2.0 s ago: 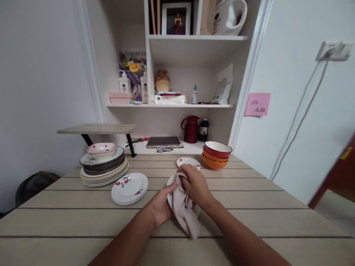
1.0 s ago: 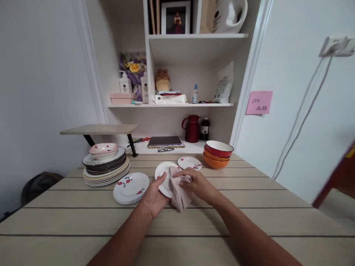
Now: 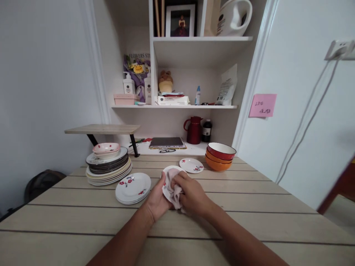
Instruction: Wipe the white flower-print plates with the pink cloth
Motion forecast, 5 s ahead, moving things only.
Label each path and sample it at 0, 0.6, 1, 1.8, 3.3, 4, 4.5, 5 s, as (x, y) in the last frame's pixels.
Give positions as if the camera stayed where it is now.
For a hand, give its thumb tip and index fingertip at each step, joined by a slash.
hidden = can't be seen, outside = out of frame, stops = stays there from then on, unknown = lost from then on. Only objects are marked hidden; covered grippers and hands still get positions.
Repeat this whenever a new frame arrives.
small white flower-print plate: (174, 183) (178, 187) (184, 195) (181, 188) (175, 186) (180, 191) (181, 196) (170, 182)
pink cloth: (172, 190) (182, 190) (180, 185) (185, 185) (181, 190) (180, 187) (176, 189) (173, 200)
left hand: (169, 173)/(181, 175) (170, 174)/(184, 176) (174, 175)/(188, 177) (170, 173)/(184, 174) (168, 172)/(179, 171) (171, 174)/(184, 175) (173, 175)/(186, 178) (164, 171)/(176, 172)
right hand: (185, 193)/(176, 187) (188, 193)/(179, 185) (186, 185)/(179, 175) (192, 187)/(183, 178) (186, 193)/(179, 184) (186, 189)/(180, 181) (183, 191)/(174, 181) (178, 201)/(171, 193)

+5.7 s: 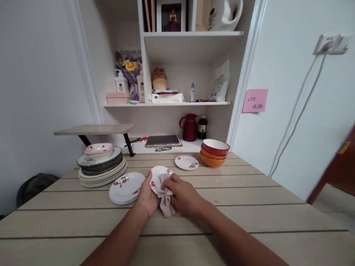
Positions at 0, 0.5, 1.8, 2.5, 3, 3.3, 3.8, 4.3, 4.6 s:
small white flower-print plate: (162, 182) (170, 186) (176, 191) (177, 193) (166, 183) (170, 188) (167, 186) (175, 189) (169, 185)
pink cloth: (166, 197) (175, 190) (175, 186) (175, 187) (170, 196) (169, 191) (172, 195) (174, 185) (176, 189)
left hand: (155, 171)/(167, 172) (162, 173)/(173, 173) (168, 175)/(179, 176) (170, 175)/(181, 178) (160, 172)/(171, 172) (166, 174)/(177, 177) (162, 173)/(173, 175) (166, 175)/(178, 176) (161, 173)/(172, 172)
right hand: (172, 196)/(164, 189) (181, 189)/(173, 183) (180, 185)/(173, 177) (179, 186)/(172, 177) (176, 195)/(169, 188) (176, 191)/(167, 183) (178, 193)/(171, 186) (180, 185)/(172, 177) (181, 191)/(174, 182)

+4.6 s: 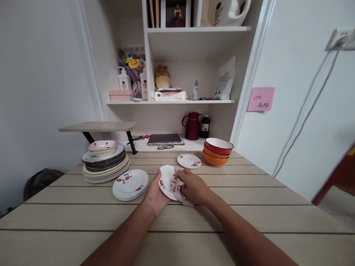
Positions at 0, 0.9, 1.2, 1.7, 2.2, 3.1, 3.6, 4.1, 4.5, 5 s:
small white flower-print plate: (171, 183) (168, 180) (177, 191) (167, 178) (179, 189) (178, 189) (180, 194) (171, 182) (175, 188) (170, 193)
pink cloth: (179, 187) (174, 191) (173, 185) (177, 199) (179, 183) (177, 185) (174, 186) (173, 185) (176, 180) (167, 183)
left hand: (164, 170)/(175, 170) (161, 168)/(173, 168) (170, 171)/(180, 175) (160, 167)/(172, 165) (170, 172)/(184, 173) (168, 170)/(182, 173) (171, 172)/(184, 176) (163, 171)/(175, 170) (164, 173)/(178, 173) (161, 175)/(174, 178)
right hand: (184, 189)/(176, 180) (180, 192)/(173, 184) (179, 187)/(170, 178) (180, 194)/(174, 187) (183, 182)/(178, 174) (183, 185)/(177, 178) (180, 187)/(171, 178) (180, 188)/(172, 175) (184, 184)/(176, 175) (169, 190)/(164, 181)

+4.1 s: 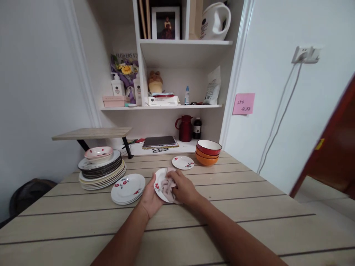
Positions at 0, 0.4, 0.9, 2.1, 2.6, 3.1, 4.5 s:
small white flower-print plate: (167, 185) (171, 190) (166, 195) (164, 190) stops
pink cloth: (169, 187) (172, 182) (163, 186) (163, 197) (170, 203) (173, 196) (173, 202)
left hand: (160, 175)/(170, 173) (160, 176)/(173, 176) (158, 179)/(170, 181) (156, 178)/(169, 178) (152, 177)/(165, 175) (153, 177)/(167, 175) (155, 177)/(169, 177)
right hand: (176, 190)/(168, 178) (179, 185)/(172, 178) (166, 192)/(160, 184) (170, 198)/(160, 190) (174, 201)/(165, 195) (177, 193)/(171, 187) (176, 198)/(171, 191)

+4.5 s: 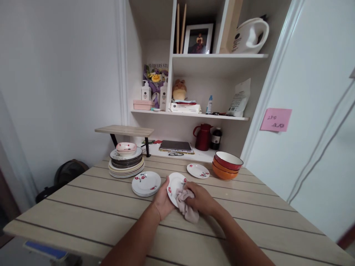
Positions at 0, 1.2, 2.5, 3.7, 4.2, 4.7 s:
small white flower-print plate: (178, 189) (181, 194) (178, 187) (181, 191) (167, 183) (173, 186)
pink cloth: (186, 204) (183, 191) (177, 202) (198, 174) (174, 182) (179, 183)
left hand: (172, 177)/(185, 179) (174, 178)/(187, 181) (172, 177)/(186, 181) (170, 176)/(184, 179) (160, 173)/(170, 172) (165, 175)/(176, 173)
right hand: (189, 201)/(184, 194) (189, 195)/(181, 184) (184, 203)/(174, 192) (200, 183)/(196, 176) (182, 205)/(169, 188) (180, 193)/(177, 181)

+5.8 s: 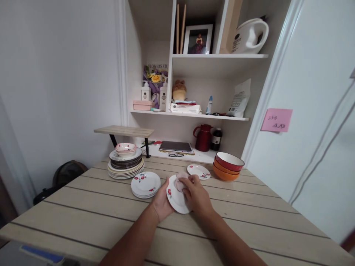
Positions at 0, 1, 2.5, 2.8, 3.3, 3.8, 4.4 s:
small white flower-print plate: (180, 194) (180, 193) (180, 195) (181, 196) (181, 195) (183, 198) (184, 203)
pink cloth: (181, 182) (183, 191) (189, 203) (182, 194) (192, 211) (190, 194) (183, 192)
left hand: (171, 178)/(184, 180) (171, 177)/(186, 181) (173, 178)/(188, 182) (174, 179)/(188, 183) (174, 179)/(189, 183) (175, 180)/(189, 183) (176, 180)/(192, 186)
right hand: (187, 191)/(180, 181) (187, 197)/(183, 187) (187, 199)/(187, 193) (182, 197)/(178, 186) (187, 203)/(189, 201) (188, 187)/(190, 183) (185, 191)/(181, 181)

